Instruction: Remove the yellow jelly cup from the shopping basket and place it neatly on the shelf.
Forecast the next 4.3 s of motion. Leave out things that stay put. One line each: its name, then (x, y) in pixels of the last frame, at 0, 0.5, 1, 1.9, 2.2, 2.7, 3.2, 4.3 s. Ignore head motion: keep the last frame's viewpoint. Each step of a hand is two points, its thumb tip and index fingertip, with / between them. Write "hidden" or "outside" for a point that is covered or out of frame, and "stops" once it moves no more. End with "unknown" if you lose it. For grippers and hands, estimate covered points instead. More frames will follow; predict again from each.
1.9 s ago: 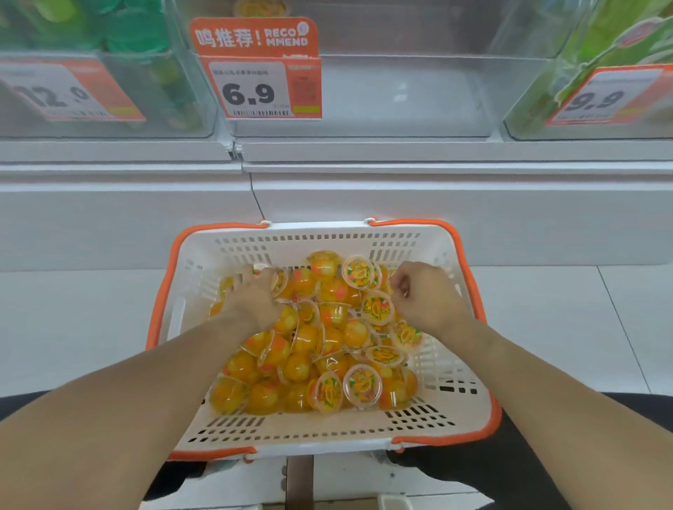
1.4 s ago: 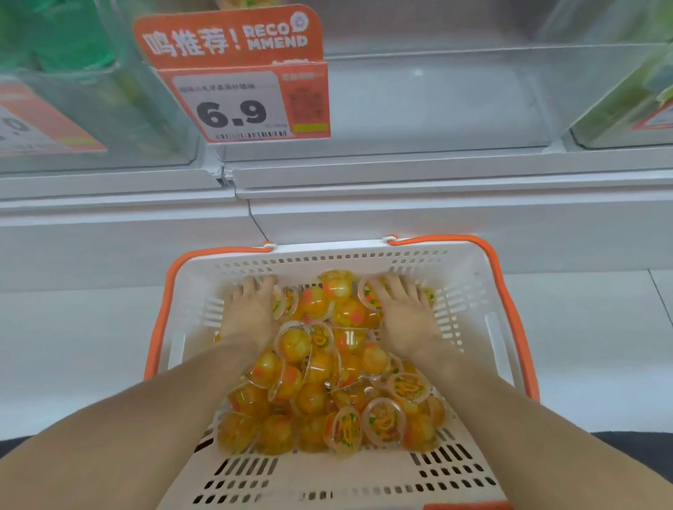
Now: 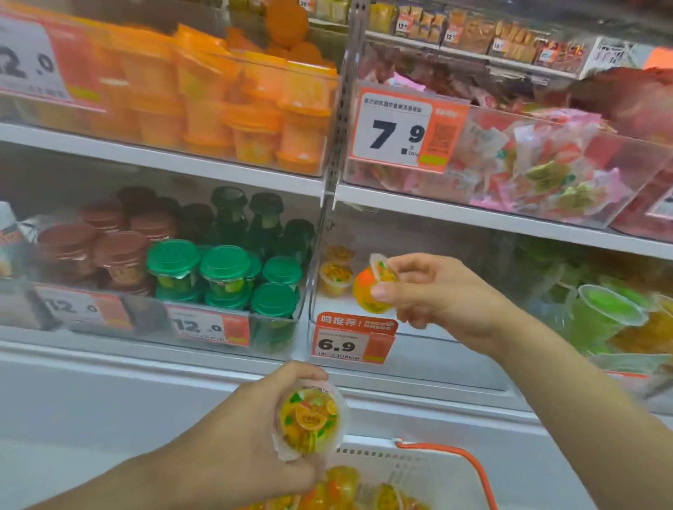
yellow jelly cup: (373, 286) (331, 299) (331, 297) stops
yellow jelly cup: (309, 420) (321, 396) (319, 368) (384, 284) (377, 274) (366, 260) stops
left hand: (336, 475)/(341, 378) (303, 452)/(309, 390) (345, 406)/(332, 328) (349, 368)/(355, 305) (347, 368)/(357, 305) (336, 365)/(351, 310) (356, 482)/(357, 473) outside
right hand: (369, 309)/(379, 280) (324, 308)/(341, 304) (338, 296)/(340, 303) (392, 286)/(391, 286) (378, 281)/(375, 277) (372, 260)/(375, 257) (414, 408)/(416, 410) outside

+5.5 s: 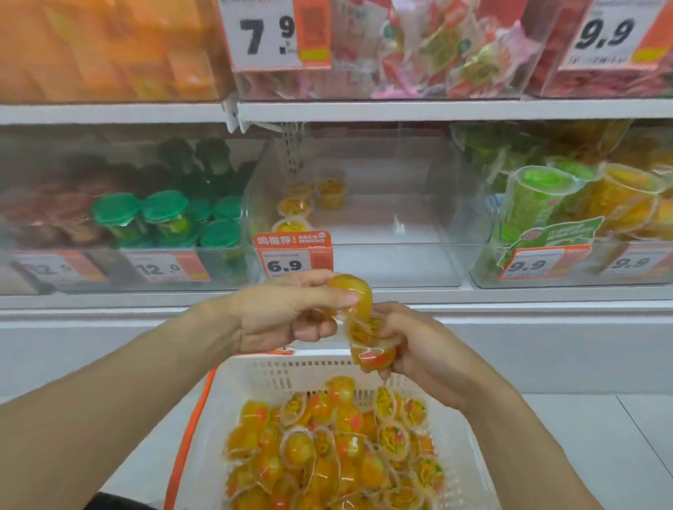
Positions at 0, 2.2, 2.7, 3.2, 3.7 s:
yellow jelly cup: (371, 344) (310, 197) (315, 200) (321, 203) (326, 206)
yellow jelly cup: (348, 297) hidden hidden (258, 238) (330, 198)
right hand: (374, 329)/(351, 322) (286, 205)/(287, 195) (273, 207)/(285, 200) (244, 211)/(244, 203) (322, 213)/(335, 186)

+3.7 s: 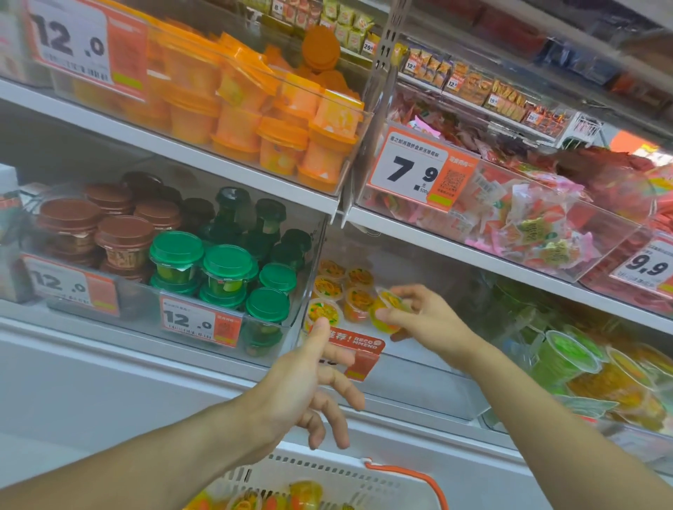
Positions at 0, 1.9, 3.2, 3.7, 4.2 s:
yellow jelly cup: (390, 310) (362, 325) stops
yellow jelly cup: hidden outside (416, 507) (420, 476) (440, 341)
yellow jelly cup: hidden outside (365, 488) (363, 493) (346, 396)
left hand: (332, 317)/(355, 363) outside (358, 494)/(372, 471) (429, 456)/(421, 503) (394, 392)/(372, 392)
right hand: (376, 321)/(389, 296) outside (403, 486)/(389, 478) (394, 466)/(390, 442) (419, 338)/(442, 320)

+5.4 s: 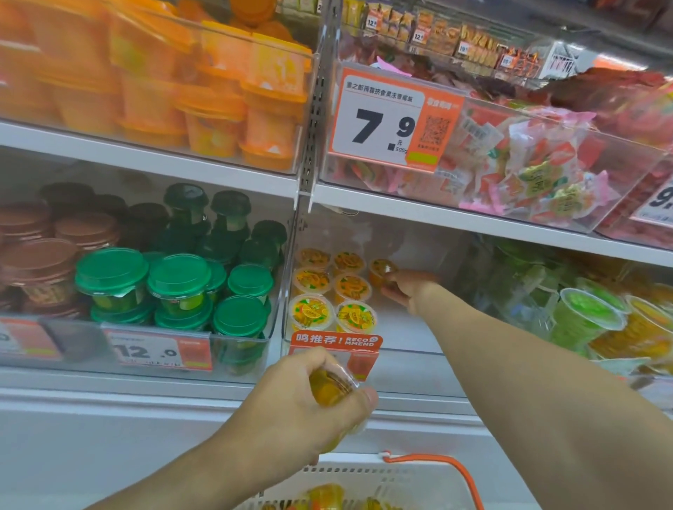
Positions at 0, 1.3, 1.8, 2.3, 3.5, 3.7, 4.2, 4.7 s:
yellow jelly cup: (335, 391) outside hidden hidden hidden hidden hidden hidden
yellow jelly cup: hidden hidden hidden hidden (484, 471) (484, 352) (389, 304) (385, 296)
yellow jelly cup: hidden hidden hidden hidden outside outside (380, 490) (370, 487)
left hand: (380, 385)/(352, 385) (361, 380)/(353, 314) unknown
right hand: (381, 277)/(388, 278) (409, 301)/(407, 302) unknown

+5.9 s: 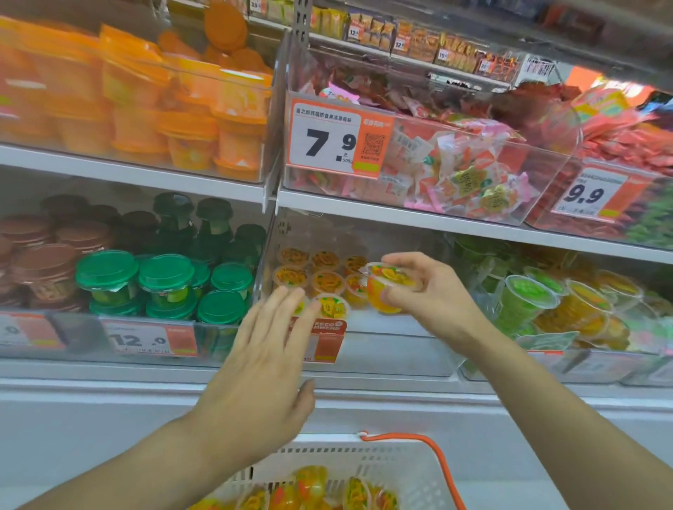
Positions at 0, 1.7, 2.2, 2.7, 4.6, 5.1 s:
yellow jelly cup: (388, 287) (370, 315) stops
yellow jelly cup: hidden hidden hidden outside (396, 291) (393, 283)
yellow jelly cup: outside outside outside outside (316, 380) (325, 378)

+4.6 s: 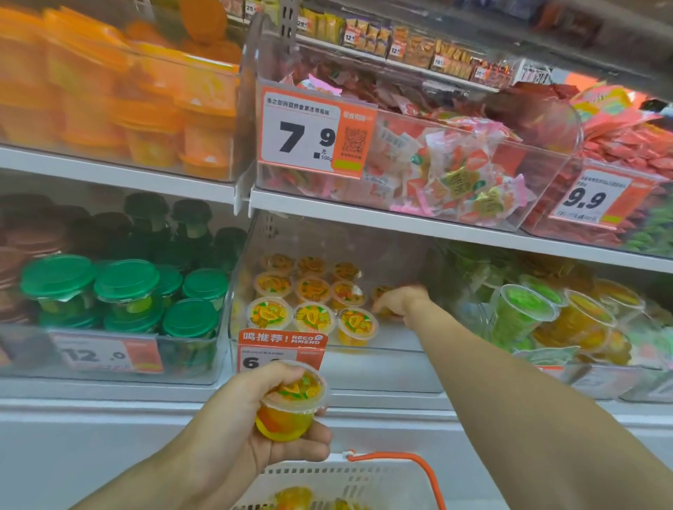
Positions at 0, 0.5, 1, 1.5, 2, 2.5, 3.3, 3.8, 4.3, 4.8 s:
yellow jelly cup: (385, 301) (381, 292) (377, 283) stops
yellow jelly cup: (289, 401) (299, 399) (309, 398) (359, 398) (395, 317) (384, 302) (384, 300) (382, 291) stops

